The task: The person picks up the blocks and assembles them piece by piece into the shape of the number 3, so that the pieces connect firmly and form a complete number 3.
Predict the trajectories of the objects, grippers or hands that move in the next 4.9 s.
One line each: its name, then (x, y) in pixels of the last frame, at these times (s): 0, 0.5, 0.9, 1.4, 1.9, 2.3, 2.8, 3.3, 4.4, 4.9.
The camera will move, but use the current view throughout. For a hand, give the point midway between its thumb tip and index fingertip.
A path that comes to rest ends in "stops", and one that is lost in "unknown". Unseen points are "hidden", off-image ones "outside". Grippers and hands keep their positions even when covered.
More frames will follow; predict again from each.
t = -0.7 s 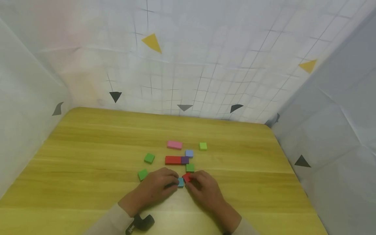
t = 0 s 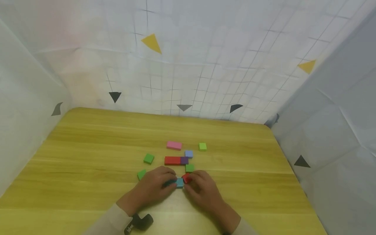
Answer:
green square block: (142, 175) (142, 175) (142, 175) (142, 175) (143, 176) (145, 177) (150, 180) (154, 181) (159, 182) (161, 181)
left hand: (180, 184) (181, 183) (170, 172) (153, 172) (149, 176) (150, 177) (156, 181) (160, 184) (164, 184) (165, 184)
right hand: (189, 183) (184, 186) (184, 188) (185, 187) (185, 186) (185, 183) (183, 185) stops

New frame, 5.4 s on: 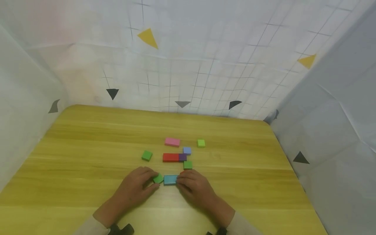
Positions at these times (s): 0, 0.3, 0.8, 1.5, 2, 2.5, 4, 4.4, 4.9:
left hand: (163, 181) (163, 181) (163, 181) (163, 181) (162, 181) (163, 181) (163, 178) (164, 178) (160, 168)
right hand: (181, 183) (180, 183) (180, 184) (181, 186) (181, 186) (181, 185) (180, 185) (180, 185) (188, 176)

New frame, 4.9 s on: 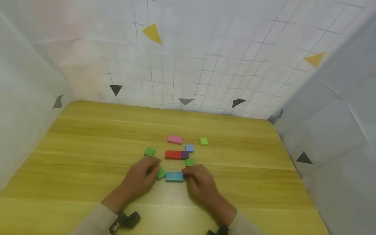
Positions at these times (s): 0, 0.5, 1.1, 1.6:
left hand: (163, 165) (165, 159) (171, 156) (173, 155)
right hand: (190, 174) (188, 176) (192, 172) (209, 149)

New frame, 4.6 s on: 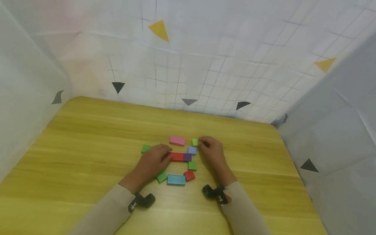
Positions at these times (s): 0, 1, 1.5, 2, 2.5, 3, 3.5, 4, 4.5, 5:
right hand: (203, 141) (200, 142) (200, 142) (199, 142) (200, 142) (199, 142) (200, 141) (193, 139) (191, 138) (186, 139)

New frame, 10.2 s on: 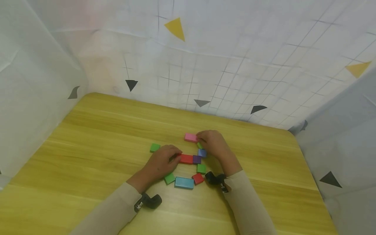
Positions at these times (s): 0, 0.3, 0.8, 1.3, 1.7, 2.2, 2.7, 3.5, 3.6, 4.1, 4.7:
green square block: (155, 148) (155, 148) (155, 148) (155, 148) (156, 148) (156, 148) (158, 146) (162, 142) (162, 142) (165, 140) (169, 139)
left hand: (186, 156) (185, 155) (172, 144) (162, 144) (160, 146) (159, 148) (161, 147) (165, 145) (165, 144) (168, 143) (173, 142)

